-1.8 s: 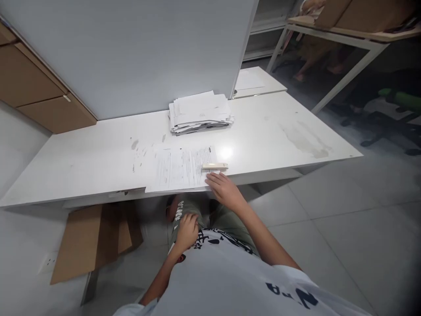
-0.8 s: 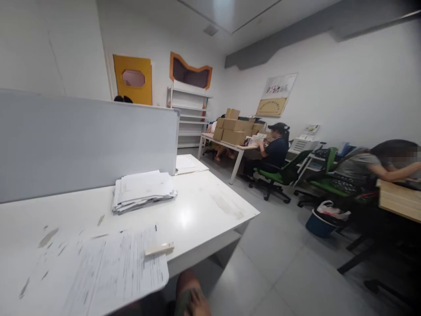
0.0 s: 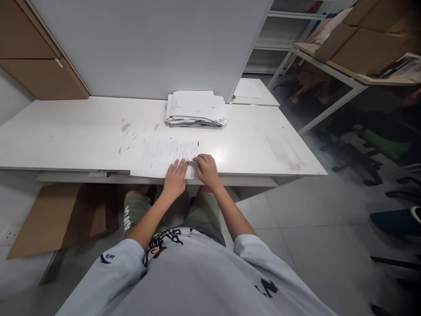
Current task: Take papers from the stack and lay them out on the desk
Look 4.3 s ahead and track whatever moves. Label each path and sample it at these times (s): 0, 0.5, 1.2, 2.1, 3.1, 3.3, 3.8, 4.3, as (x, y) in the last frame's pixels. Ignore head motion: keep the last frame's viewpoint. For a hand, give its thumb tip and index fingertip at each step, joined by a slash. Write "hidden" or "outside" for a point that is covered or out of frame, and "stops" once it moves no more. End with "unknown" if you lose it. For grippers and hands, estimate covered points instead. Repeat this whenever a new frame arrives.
cream stapler: (197, 162) (192, 161) (196, 154) (197, 151) stops
printed sheet with black corner mark: (166, 158) (161, 152) (165, 66) (197, 96) (200, 88) (199, 94) stops
left hand: (184, 179)/(187, 163) (180, 177)/(186, 163) (170, 100)/(176, 82) (188, 122)/(184, 108) (189, 102)/(188, 101) (189, 116)/(190, 107) (193, 116)/(195, 106) (191, 109)/(195, 105)
right hand: (199, 165)/(192, 161) (196, 164)/(192, 166) (195, 160)/(195, 150) (195, 158)/(196, 147) stops

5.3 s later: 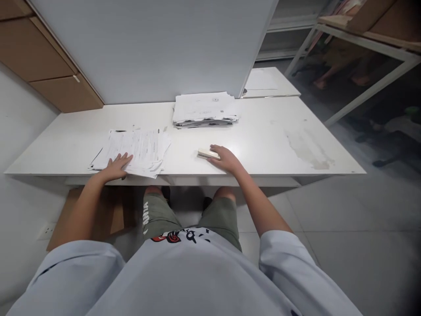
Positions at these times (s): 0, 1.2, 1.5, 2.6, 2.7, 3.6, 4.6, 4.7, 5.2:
printed sheet with black corner mark: (137, 151) (135, 154) (132, 153) (131, 150) (134, 152) (134, 156) (134, 155) (135, 155) (148, 153)
bundle of printed papers: (130, 154) (126, 158) (124, 155) (119, 147) stops
left hand: (129, 170)/(134, 154) (154, 173)/(150, 158) (149, 170)/(149, 157) (145, 168)/(155, 160) (148, 169)/(158, 163) (156, 171)/(166, 166) (164, 172)/(178, 168) (166, 172)/(177, 169) (175, 164)/(189, 161)

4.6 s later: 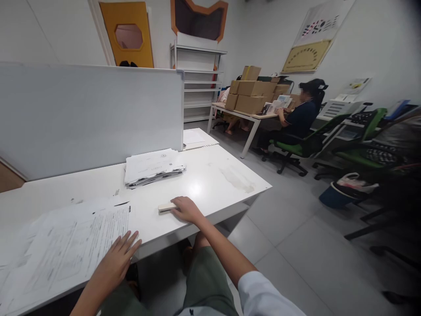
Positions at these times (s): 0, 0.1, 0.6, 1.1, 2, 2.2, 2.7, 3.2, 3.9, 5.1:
printed sheet with black corner mark: (78, 246) (79, 245) (100, 235) (117, 225) (128, 222) (131, 220) (137, 222) (140, 222) (142, 222) (145, 221)
left hand: (125, 254)/(142, 241) (127, 252)/(141, 242) (138, 237)/(154, 227) (164, 227)/(168, 217) (174, 226)/(178, 216) (174, 232)/(178, 218) (157, 244)/(160, 228) (156, 242)/(161, 229) (159, 243)/(163, 229) (160, 242)/(164, 228)
right hand: (172, 211)/(170, 203) (172, 211)/(170, 203) (172, 211)/(170, 203) (171, 210)/(169, 203) (171, 208)/(169, 202) (173, 210)/(171, 203) (175, 211)/(173, 204) (177, 214)/(168, 210) (179, 215)/(169, 212) (180, 212)/(172, 213)

